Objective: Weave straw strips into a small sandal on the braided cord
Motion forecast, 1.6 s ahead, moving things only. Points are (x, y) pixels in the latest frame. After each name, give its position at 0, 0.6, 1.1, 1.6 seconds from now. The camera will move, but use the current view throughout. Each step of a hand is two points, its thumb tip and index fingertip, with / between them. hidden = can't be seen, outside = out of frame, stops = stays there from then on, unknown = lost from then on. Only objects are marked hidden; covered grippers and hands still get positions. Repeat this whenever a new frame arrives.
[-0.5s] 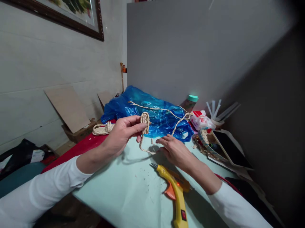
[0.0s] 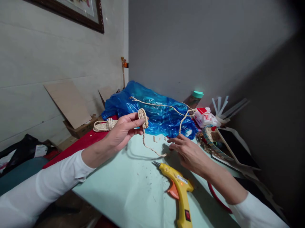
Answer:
small woven straw sole with trailing braided cord: (143, 118) (150, 136) (152, 146) (151, 144)
left hand: (147, 119)/(146, 121) (156, 139)/(154, 134) (158, 149)/(156, 147) (155, 146)/(156, 144)
right hand: (181, 151)/(171, 154) (212, 140)/(207, 138) (213, 153)/(210, 152) (176, 197)/(182, 170)

